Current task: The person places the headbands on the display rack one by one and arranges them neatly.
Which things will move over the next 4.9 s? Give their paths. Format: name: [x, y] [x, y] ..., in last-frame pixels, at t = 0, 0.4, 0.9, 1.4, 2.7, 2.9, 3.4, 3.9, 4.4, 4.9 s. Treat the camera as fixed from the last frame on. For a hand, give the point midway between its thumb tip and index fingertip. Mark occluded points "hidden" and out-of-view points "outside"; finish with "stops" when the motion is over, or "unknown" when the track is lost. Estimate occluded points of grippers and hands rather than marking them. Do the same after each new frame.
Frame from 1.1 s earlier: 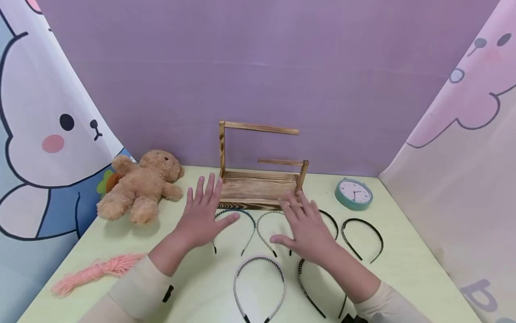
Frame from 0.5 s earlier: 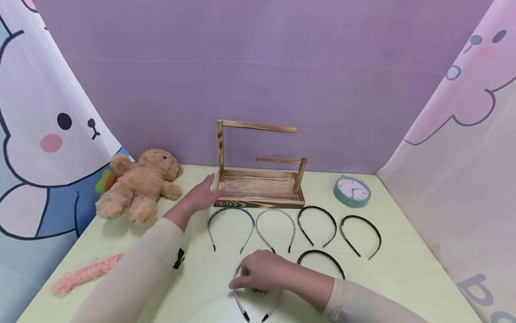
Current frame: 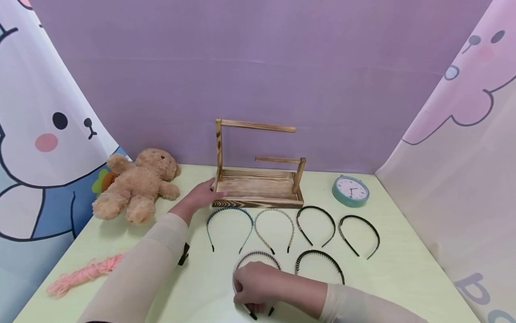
pale pink headband: [258, 279] [258, 261] [251, 206] [248, 169] [296, 170] stops
right hand: [237, 302] [246, 273] [260, 219] [257, 186] [295, 187] [297, 187] [296, 190] [305, 192] [303, 241] [297, 283]

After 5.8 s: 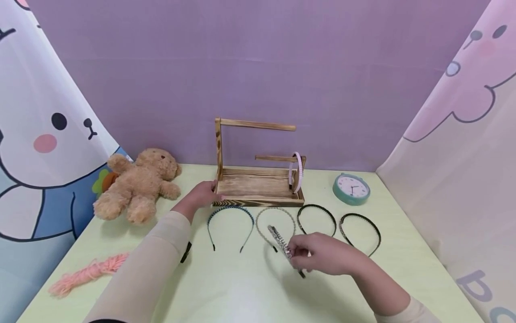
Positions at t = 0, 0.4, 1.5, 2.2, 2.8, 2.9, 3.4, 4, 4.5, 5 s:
black toothed headband with silver rhinestones: [285, 249] [265, 210] [267, 166] [284, 171] [286, 170] stops
black headband with pale rhinestones: [360, 233] [360, 233] [360, 233] [360, 233] [360, 233] [360, 233] [360, 233] [356, 234] [357, 232] [349, 212]
right hand: [290, 263] [277, 227] [271, 177] [283, 177] [284, 178] [285, 179] [303, 187] [342, 226] [345, 225] [340, 207]

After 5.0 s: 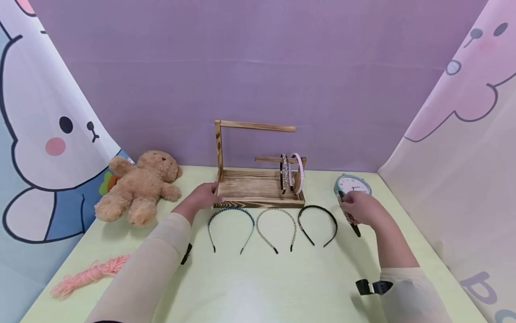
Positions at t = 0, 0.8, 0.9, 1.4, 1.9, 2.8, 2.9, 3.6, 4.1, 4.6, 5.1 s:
black headband with pale rhinestones: [349, 213] [295, 216] [288, 215] [256, 181] [259, 166] [266, 171] stops
black headband with purple rhinestones: [318, 224] [318, 224] [318, 224] [318, 224] [318, 224] [318, 224] [318, 224] [318, 224] [315, 226] [318, 221] [318, 186]
right hand: [341, 208] [301, 212] [294, 211] [265, 186] [265, 169] [269, 171] [270, 171] [297, 194] [300, 222] [305, 215] [318, 183]

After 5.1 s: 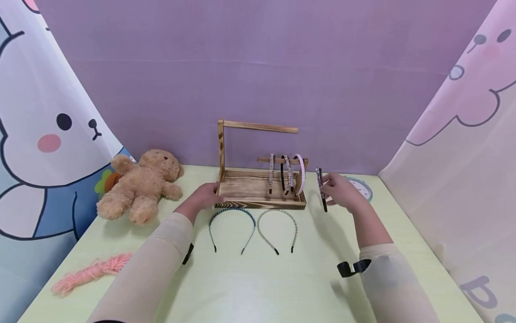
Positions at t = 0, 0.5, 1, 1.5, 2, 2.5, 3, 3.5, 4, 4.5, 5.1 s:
black headband with purple rhinestones: [321, 188] [320, 148] [302, 129] [270, 127] [241, 135] [235, 140] stops
thin gold beaded headband: [277, 230] [277, 230] [277, 230] [277, 230] [277, 230] [277, 230] [277, 230] [277, 230] [278, 231] [285, 233] [292, 229]
right hand: [320, 185] [324, 150] [305, 133] [273, 132] [242, 139] [233, 145] [244, 153] [255, 196] [260, 233] [270, 230] [277, 229]

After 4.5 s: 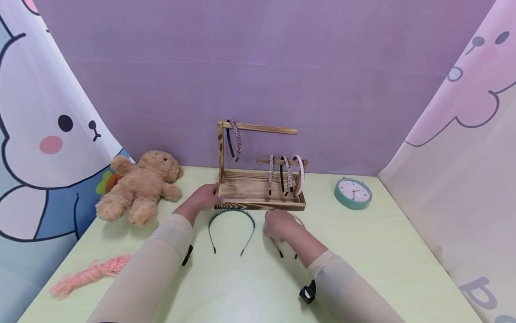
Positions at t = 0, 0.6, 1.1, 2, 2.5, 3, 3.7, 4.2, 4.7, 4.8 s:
thin gold beaded headband: [283, 234] [290, 231] [307, 221] [326, 169] [322, 138] [306, 127] [263, 128] [250, 141] stops
right hand: [268, 232] [275, 231] [299, 212] [335, 170] [330, 146] [311, 138] [268, 138] [253, 150] [252, 153] [254, 154]

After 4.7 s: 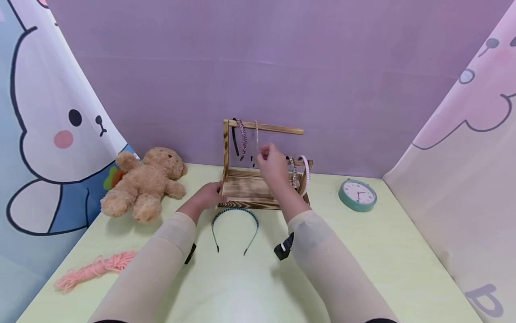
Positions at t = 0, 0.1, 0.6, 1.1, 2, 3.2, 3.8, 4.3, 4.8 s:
thin blue beaded headband: [235, 229] [235, 229] [235, 229] [262, 237] [267, 227] [304, 133] [334, 113] [309, 124] [275, 131]
right hand: [258, 152] [259, 153] [245, 189] [249, 225] [250, 222] [304, 152] [329, 126] [305, 134] [274, 140]

